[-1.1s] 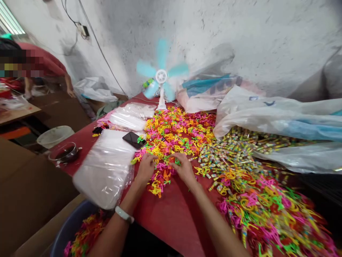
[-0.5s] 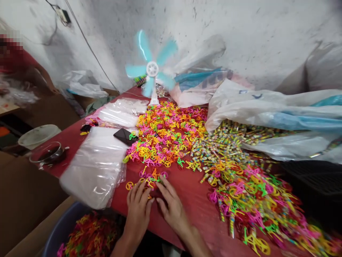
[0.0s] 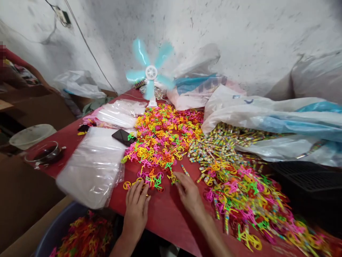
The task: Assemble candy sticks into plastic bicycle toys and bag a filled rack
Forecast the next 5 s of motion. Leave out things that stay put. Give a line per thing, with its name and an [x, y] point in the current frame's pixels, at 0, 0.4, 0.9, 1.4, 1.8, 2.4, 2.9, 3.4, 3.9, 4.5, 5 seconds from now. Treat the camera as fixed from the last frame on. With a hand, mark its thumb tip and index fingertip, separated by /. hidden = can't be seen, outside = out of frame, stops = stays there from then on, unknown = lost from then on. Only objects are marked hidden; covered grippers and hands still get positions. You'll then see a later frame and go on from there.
yellow plastic bicycle: [172, 177] [172, 177] [175, 184] [172, 180] [174, 181] [178, 189] [177, 190] [179, 198] hidden hidden hidden
wrapped candy stick: [185, 171] [185, 171] [188, 187] [189, 193] [182, 189] [188, 197] [185, 197] [188, 204] hidden hidden hidden
left hand: [146, 196]/[150, 185] [147, 197]/[149, 185] [173, 180]/[168, 176] [164, 185]/[173, 178] [162, 187]/[166, 174] [174, 191]/[173, 196] [170, 192]/[171, 195] [173, 196]/[174, 204] [164, 189]/[166, 183] [156, 187]/[159, 179] [153, 188]/[156, 179]
right hand: [179, 181]/[172, 172] [188, 177]/[177, 171] [188, 185]/[185, 184] [182, 190]/[179, 189] [175, 188]/[173, 186] [183, 201]/[180, 198] [182, 201]/[177, 200] [180, 205]/[179, 211] [216, 183]/[208, 173] [197, 185]/[192, 180] [184, 187]/[177, 184]

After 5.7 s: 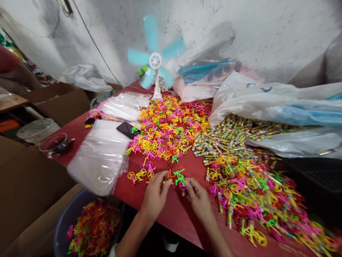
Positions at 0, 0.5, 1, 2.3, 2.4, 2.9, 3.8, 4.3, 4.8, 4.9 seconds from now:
green bicycle with pink wheel: [180, 178] [181, 182] [182, 184] [176, 185] [176, 186] [174, 187] hidden hidden hidden hidden
wrapped candy stick: [184, 189] [186, 189] [188, 189] [180, 190] [180, 189] [178, 194] hidden hidden hidden hidden
green bicycle with orange wheels: hidden hidden hidden hidden hidden hidden hidden [172, 180] [180, 186] [180, 185]
wrapped candy stick: hidden hidden hidden hidden hidden hidden hidden [183, 180] [192, 184] [191, 183]
left hand: [168, 180]/[169, 173] [174, 183]/[176, 185] [180, 188]/[181, 193] [173, 185]/[174, 190] [173, 186]/[175, 190] [170, 187]/[170, 194] [169, 183]/[170, 178] [172, 181]/[168, 178] stops
right hand: [184, 181]/[181, 187] [186, 185]/[182, 181] [193, 188]/[188, 185] [182, 191]/[179, 193] [181, 191]/[178, 193] [178, 190]/[179, 201] [209, 178]/[200, 173] [183, 181]/[180, 177] [183, 183]/[185, 192] [181, 182]/[183, 188]

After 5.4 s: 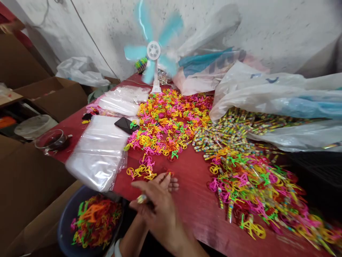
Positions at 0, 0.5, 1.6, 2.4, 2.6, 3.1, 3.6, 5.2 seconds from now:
wrapped candy stick: [143, 199] [186, 173] [150, 177] [157, 182] [166, 181] [172, 184] [176, 180] [200, 181]
yellow plastic bicycle: [149, 173] [149, 173] [140, 173] [140, 177] [156, 180] [168, 177] [171, 176] [197, 172]
right hand: [136, 198]/[134, 184] [179, 172]/[179, 167] [150, 179]/[147, 176] [155, 185]/[151, 180] [166, 184]/[161, 180] [174, 188]/[168, 179] [177, 181]/[172, 179] [170, 169]/[165, 156]

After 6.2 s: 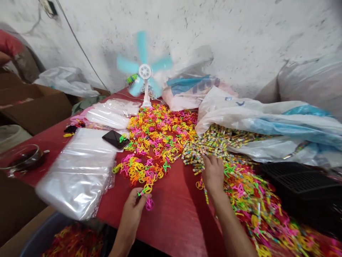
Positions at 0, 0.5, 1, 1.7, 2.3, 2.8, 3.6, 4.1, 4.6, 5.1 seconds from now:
green bicycle with yellow and pink wheels: [146, 196] [153, 195] [154, 195] [157, 198] [192, 188] hidden hidden hidden hidden hidden
wrapped candy stick: hidden [190, 173] [161, 199] [163, 202] [199, 192] hidden hidden hidden hidden hidden
orange plastic bicycle: hidden hidden hidden hidden hidden [153, 173] [150, 180] [159, 188] [161, 191] [137, 211]
wrapped candy stick: hidden hidden hidden hidden hidden hidden [181, 179] [176, 190] [166, 200] [177, 197]
left hand: [149, 192]/[147, 193] [155, 192]/[153, 193] [154, 195]/[154, 199] [155, 198]/[156, 204] [153, 188]/[155, 182] [151, 185]/[159, 178] [149, 184]/[153, 182] [157, 190]/[158, 190] [161, 194]/[163, 191] [137, 205]/[134, 212]
right hand: [206, 165]/[199, 157] [185, 174]/[182, 172] [162, 201]/[159, 200] [163, 200]/[164, 207] [203, 196]/[200, 193] [201, 173]/[196, 164] [184, 178]/[181, 179] [171, 189]/[169, 196] [161, 206]/[159, 199] [175, 199]/[172, 195]

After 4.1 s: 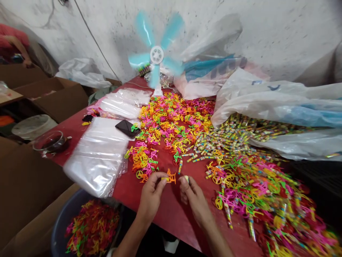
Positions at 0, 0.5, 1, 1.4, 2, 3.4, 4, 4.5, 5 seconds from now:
orange plastic bicycle: [169, 177] [171, 180] [147, 195] hidden hidden hidden hidden hidden hidden
wrapped candy stick: [186, 180] [177, 188] [187, 186] [182, 164] [171, 179] [169, 184] [171, 192] hidden hidden
wrapped candy stick: [180, 166] [180, 166] [180, 166] [179, 173] [178, 183] [172, 193] [175, 202] [178, 193] [181, 182]
yellow bicycle with pink wheel: hidden hidden hidden hidden [149, 177] [164, 188] [169, 194] hidden hidden
pink plastic bicycle: hidden hidden hidden hidden hidden [150, 174] [150, 174] [149, 172] [166, 182]
left hand: [167, 179]/[168, 178] [171, 183]/[173, 180] [147, 190]/[145, 196] [151, 176]/[148, 172] [146, 168]/[149, 167] [161, 186]/[158, 193] [165, 195]/[162, 198] [152, 175]/[149, 172] [167, 188]/[163, 180]
right hand: [181, 178]/[179, 185] [171, 194]/[169, 187] [185, 189]/[182, 184] [179, 168]/[183, 165] [171, 183]/[171, 184] [169, 194]/[164, 194] [171, 204]/[167, 204] unknown

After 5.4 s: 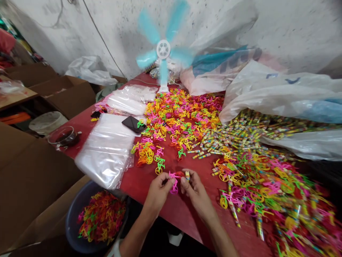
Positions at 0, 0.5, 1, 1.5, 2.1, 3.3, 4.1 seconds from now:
wrapped candy stick: [187, 176] [180, 185] [181, 186] [180, 188] hidden hidden hidden
green bicycle with yellow wheels: [159, 164] [159, 164] [159, 164] [159, 164] [163, 167] [169, 179] [174, 183]
wrapped candy stick: hidden hidden hidden hidden [198, 155] [175, 187] [178, 188]
left hand: [177, 179]/[175, 184] [172, 178]/[174, 184] [171, 180]/[173, 186] [175, 184]/[173, 190] [163, 169]/[163, 163] [168, 176]/[168, 174] [173, 179]/[173, 180]
right hand: [183, 177]/[181, 174] [183, 186]/[177, 182] [183, 189]/[178, 183] [180, 190]/[176, 190] [201, 157]/[200, 153] [178, 192]/[173, 185] [178, 190]/[171, 185]

